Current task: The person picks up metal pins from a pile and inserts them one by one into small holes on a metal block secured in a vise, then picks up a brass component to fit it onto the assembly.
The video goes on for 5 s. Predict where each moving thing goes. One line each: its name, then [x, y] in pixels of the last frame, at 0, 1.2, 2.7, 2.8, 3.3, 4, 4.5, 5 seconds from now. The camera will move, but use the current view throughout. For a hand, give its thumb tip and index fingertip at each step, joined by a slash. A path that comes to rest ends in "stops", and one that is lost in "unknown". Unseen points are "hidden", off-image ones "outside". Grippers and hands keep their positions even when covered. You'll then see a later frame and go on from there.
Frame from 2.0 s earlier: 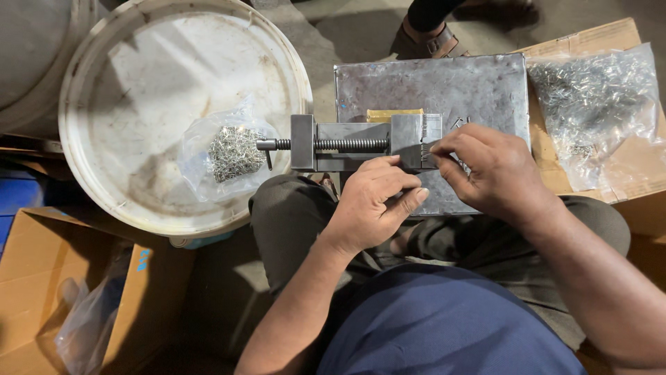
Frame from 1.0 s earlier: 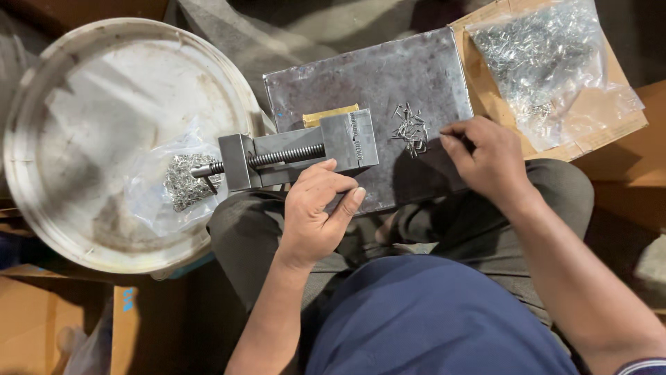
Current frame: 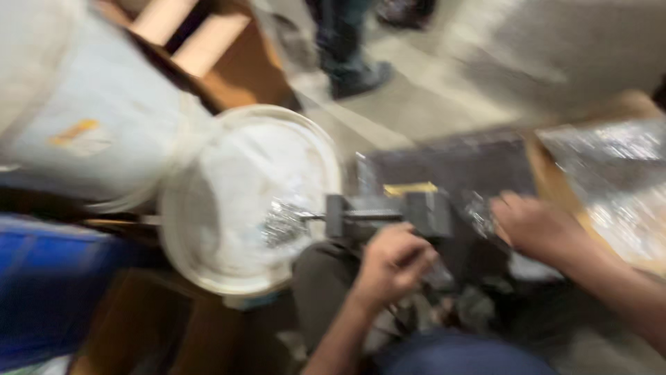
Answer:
right hand: [502, 221]/[505, 216] [450, 256]/[450, 255] [504, 205]/[506, 198] [499, 205]/[501, 198] [491, 195]/[492, 186] [502, 216]/[504, 211] [493, 224]/[500, 220] [439, 259]/[443, 251]

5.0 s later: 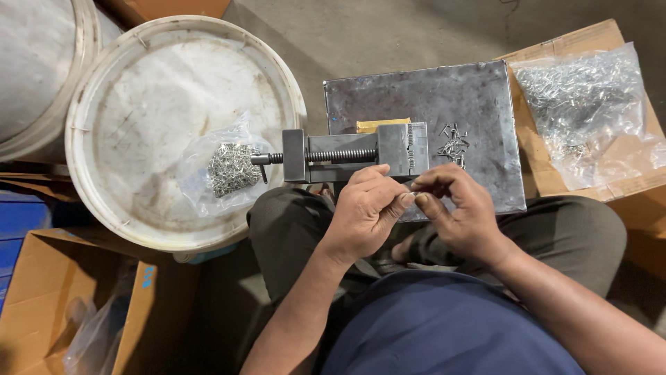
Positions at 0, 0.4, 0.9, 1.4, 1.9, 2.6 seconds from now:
small metal pin: [413, 193] [420, 174] [415, 164] [411, 167] stops
right hand: [418, 197]/[422, 189] [431, 177]/[437, 172] [424, 167]/[430, 160] [418, 172]/[423, 165] [418, 169]/[424, 162] [413, 171]/[416, 163]

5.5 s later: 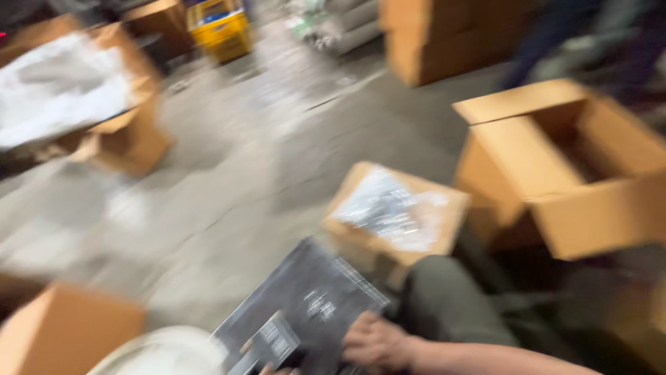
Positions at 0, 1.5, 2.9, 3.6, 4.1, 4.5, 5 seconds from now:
left hand: [297, 363]/[290, 363] [310, 368]/[300, 363] [304, 371]/[296, 368] [309, 368]/[301, 370] [303, 372]/[295, 373] outside [304, 369]/[295, 365]
right hand: [358, 363]/[347, 351] [365, 324]/[365, 316] [307, 306]/[302, 300] [331, 309]/[331, 297] [337, 296]/[330, 292] [342, 300]/[339, 296] [341, 306]/[342, 301]

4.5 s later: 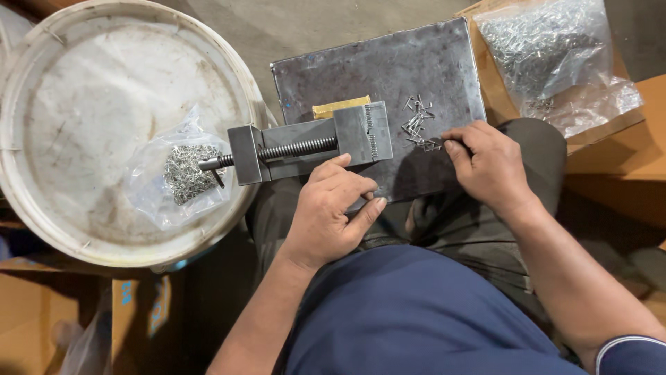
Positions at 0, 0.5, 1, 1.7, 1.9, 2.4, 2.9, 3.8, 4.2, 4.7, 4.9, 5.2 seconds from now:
small metal pin: hidden [436, 146] [438, 152] [389, 179] [397, 167] [386, 152] hidden hidden hidden hidden hidden hidden
small metal pin: hidden hidden hidden hidden hidden hidden hidden hidden hidden [390, 184] [386, 181] [386, 156]
left hand: [382, 201]/[375, 193] [392, 193]/[383, 183] [400, 186]/[389, 169] [390, 188]/[383, 186] [394, 193]/[382, 194] [392, 197]/[383, 192] [390, 194]/[382, 191] [362, 192]/[355, 189] [380, 193]/[371, 192] [392, 193]/[380, 187] [383, 193]/[377, 186] [389, 195]/[374, 193]
right hand: [448, 143]/[447, 135] [442, 147]/[446, 143] [446, 151]/[443, 156] [399, 183]/[400, 175] [404, 166]/[408, 158] [393, 156]/[394, 148] [419, 138]/[420, 130] [424, 150]/[433, 151] [436, 146]/[440, 137] [401, 187]/[401, 172] [394, 180]/[393, 171] [394, 157]/[398, 151]

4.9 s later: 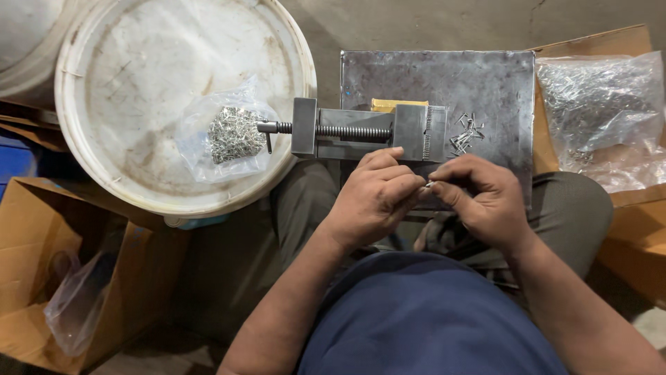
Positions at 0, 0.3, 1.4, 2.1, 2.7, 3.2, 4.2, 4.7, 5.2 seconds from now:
small metal pin: [429, 184] [435, 161] [421, 159] [424, 158] hidden hidden hidden hidden hidden
left hand: [425, 194]/[420, 187] [431, 198]/[415, 192] [425, 200]/[413, 196] [421, 164]/[390, 124] [419, 164]/[388, 125] [417, 161]/[391, 133] [409, 189]/[398, 181] [406, 197]/[396, 186] [405, 200]/[396, 188]
right hand: [435, 187]/[437, 178] [442, 164]/[448, 159] [430, 162]/[433, 154] [431, 162]/[431, 150] [477, 173]/[480, 166] [472, 175]/[475, 166] [467, 174]/[472, 165] [466, 180]/[464, 171] [466, 187]/[471, 178]

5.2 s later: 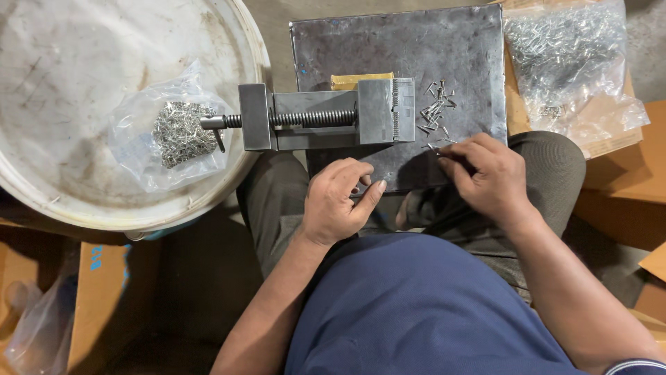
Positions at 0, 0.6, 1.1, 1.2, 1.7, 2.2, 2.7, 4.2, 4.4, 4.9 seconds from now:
small metal pin: [433, 149] [405, 181] [399, 185] [398, 185] [405, 102] [400, 104] [400, 105] hidden hidden hidden
left hand: [383, 183]/[373, 172] [405, 190]/[399, 181] [396, 193]/[390, 194] [395, 194]/[391, 189] [403, 148]/[335, 107] [403, 147]/[332, 101] [404, 148]/[332, 102] [403, 145]/[330, 100] [397, 156]/[331, 109] [200, 115]/[226, 119]
right hand: [445, 159]/[449, 150] [417, 177]/[411, 179] [406, 189]/[407, 183] [408, 186]/[410, 179] [418, 106]/[422, 100] [411, 107]/[413, 102] [413, 107]/[417, 102] [449, 127]/[448, 121] [471, 133]/[471, 125] [466, 144]/[467, 135]

